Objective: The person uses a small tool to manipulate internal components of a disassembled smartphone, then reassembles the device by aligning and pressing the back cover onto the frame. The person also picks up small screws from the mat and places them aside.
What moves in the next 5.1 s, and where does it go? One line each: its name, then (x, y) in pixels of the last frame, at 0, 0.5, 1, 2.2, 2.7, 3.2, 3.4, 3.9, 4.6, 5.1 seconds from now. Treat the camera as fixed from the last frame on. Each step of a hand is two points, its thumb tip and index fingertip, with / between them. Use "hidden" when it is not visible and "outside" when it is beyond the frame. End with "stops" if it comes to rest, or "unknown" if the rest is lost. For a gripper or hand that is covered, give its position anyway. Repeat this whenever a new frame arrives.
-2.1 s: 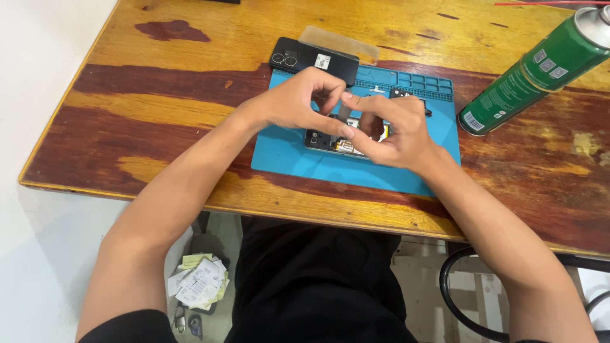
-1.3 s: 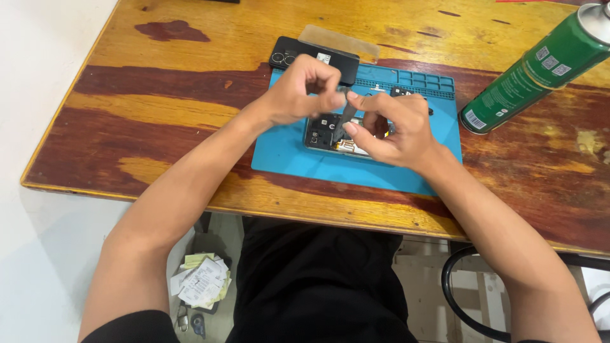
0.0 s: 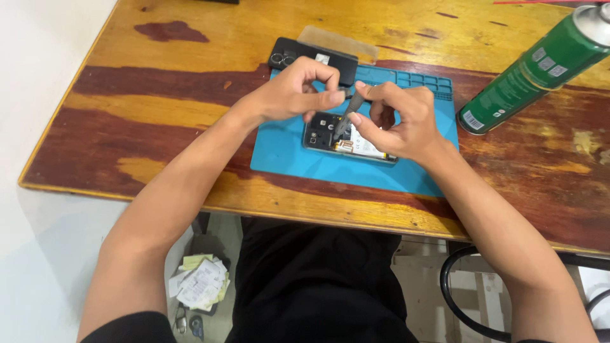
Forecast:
silver precision screwdriver: (350, 111) (347, 111) (347, 108) (329, 88) (329, 85) stops
left hand: (345, 99)/(329, 106) (340, 107)/(353, 87) (341, 126)/(352, 112) (332, 108)/(337, 98) (332, 105)/(340, 93) (330, 95)/(338, 93) (334, 94)/(338, 92) (333, 107)/(326, 89) (330, 104)/(323, 78) (329, 97)/(329, 88)
right hand: (354, 113)/(361, 93) (353, 115)/(356, 93) (355, 118)/(349, 86) (342, 126)/(338, 68) (341, 123)/(338, 61) (341, 114)/(338, 56) (341, 112)/(340, 53) (337, 116)/(330, 59) (342, 112)/(342, 53) (338, 115)/(340, 56)

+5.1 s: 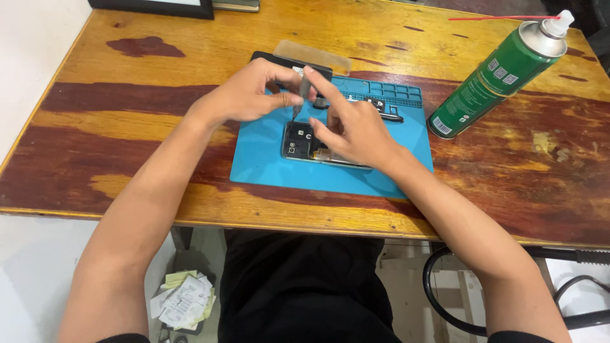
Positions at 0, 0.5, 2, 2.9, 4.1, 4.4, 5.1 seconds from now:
silver precision screwdriver: (301, 93) (302, 93) (290, 102) (299, 95) (306, 95) (321, 100) (388, 76)
left hand: (304, 107)/(304, 98) (307, 101)/(314, 82) (295, 108)/(275, 100) (290, 122)/(308, 97) (286, 120)/(292, 104) (288, 141)/(269, 113) (294, 163)/(302, 121)
right hand: (314, 124)/(312, 68) (318, 121)/(317, 64) (307, 135)/(297, 83) (324, 117)/(311, 67) (326, 111)/(325, 67) (327, 100)/(339, 78) (386, 80)/(380, 54)

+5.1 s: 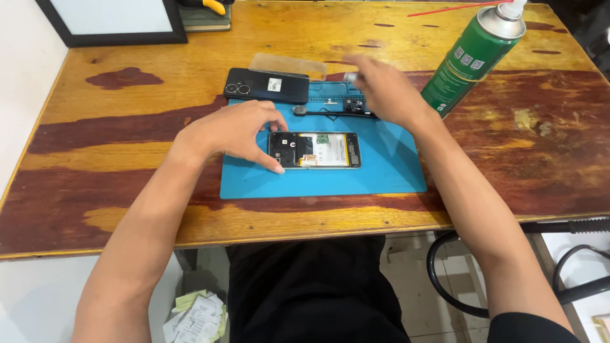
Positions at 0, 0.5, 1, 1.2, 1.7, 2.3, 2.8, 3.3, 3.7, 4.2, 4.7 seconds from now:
silver precision screwdriver: (356, 78) (360, 83) (364, 88) (364, 88) (364, 88) (364, 88) (379, 19) (314, 105) (341, 125) hidden hidden
opened smartphone with exposed battery: (314, 151) (308, 149) (294, 144) (294, 143) (291, 141) (284, 143) (285, 139) (279, 141) (281, 139) (285, 142) (288, 130)
left hand: (277, 174)/(280, 132) (272, 174)/(276, 127) (262, 170)/(264, 124) (261, 170)/(263, 126) (256, 167)/(256, 126) (256, 168)/(256, 127) (260, 164)/(262, 118) (255, 164)/(255, 126) (256, 165)/(254, 119) (260, 154)/(259, 122) (259, 143)/(248, 122)
right hand: (357, 81)/(347, 57) (333, 97)/(338, 86) (344, 157)/(342, 151) (342, 154)/(340, 149) (355, 144)/(349, 140) (339, 83)/(349, 72) (382, 32)/(391, 16) (342, 104)/(335, 100) (350, 129)/(347, 118) (331, 146)/(333, 120) (330, 139)/(335, 127)

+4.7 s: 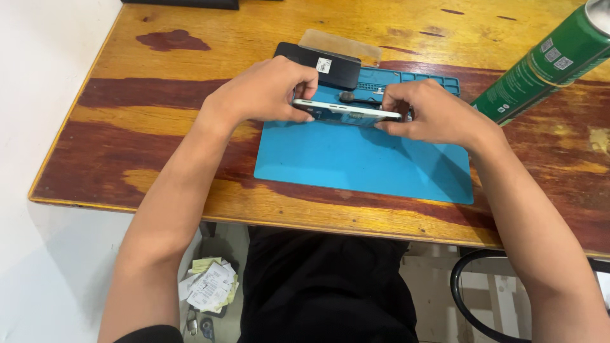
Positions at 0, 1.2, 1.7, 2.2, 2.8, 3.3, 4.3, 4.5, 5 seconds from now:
opened smartphone with exposed battery: (347, 112) (341, 132) (339, 129) (342, 108) (343, 92) (342, 91) (343, 91) (343, 91) (347, 99)
left hand: (306, 122)/(298, 98) (294, 165)/(314, 101) (296, 163)/(316, 98) (315, 127)/(315, 98) (306, 67)/(303, 64) (297, 60)/(298, 63) (295, 101)/(296, 71) (293, 102)/(294, 72) (295, 100)/(291, 82)
right hand: (382, 128)/(390, 116) (381, 173)/(362, 129) (379, 157)/(376, 116) (384, 110)/(381, 107) (414, 96)/(387, 67) (396, 101)/(385, 66) (400, 110)/(385, 63) (398, 110)/(384, 62) (372, 116)/(378, 91)

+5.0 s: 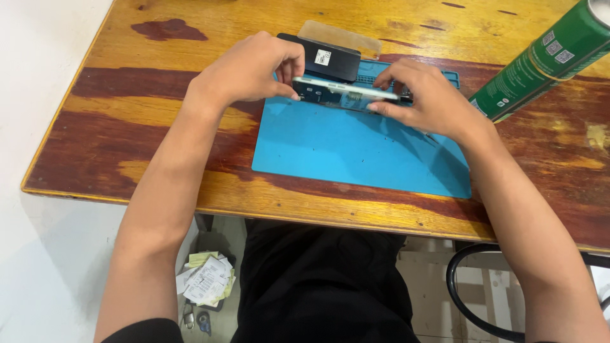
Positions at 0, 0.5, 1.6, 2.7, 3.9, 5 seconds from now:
opened smartphone with exposed battery: (347, 95) (343, 113) (357, 87) (265, 54) stops
left hand: (294, 96)/(291, 78) (295, 105)/(300, 98) (335, 68)/(333, 61) outside/(256, 24) outside/(262, 17) outside/(260, 19)
right hand: (372, 112)/(378, 87) (354, 144)/(330, 110) (376, 108)/(363, 77) (400, 145)/(397, 136) (372, 161)/(364, 159) (316, 153)/(317, 147)

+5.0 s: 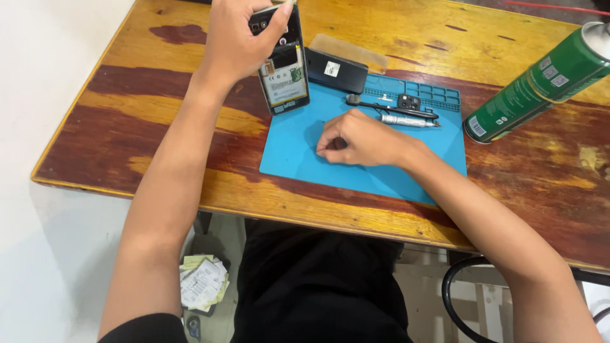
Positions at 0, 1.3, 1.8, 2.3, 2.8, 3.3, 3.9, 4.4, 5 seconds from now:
right hand: (323, 157)/(323, 152) (325, 156)/(332, 150) (339, 98)/(336, 98) (331, 124)/(326, 120) (341, 97)/(340, 96) (329, 146)/(324, 140) (340, 95)/(338, 95) (372, 169)/(365, 164) (344, 101)/(342, 100)

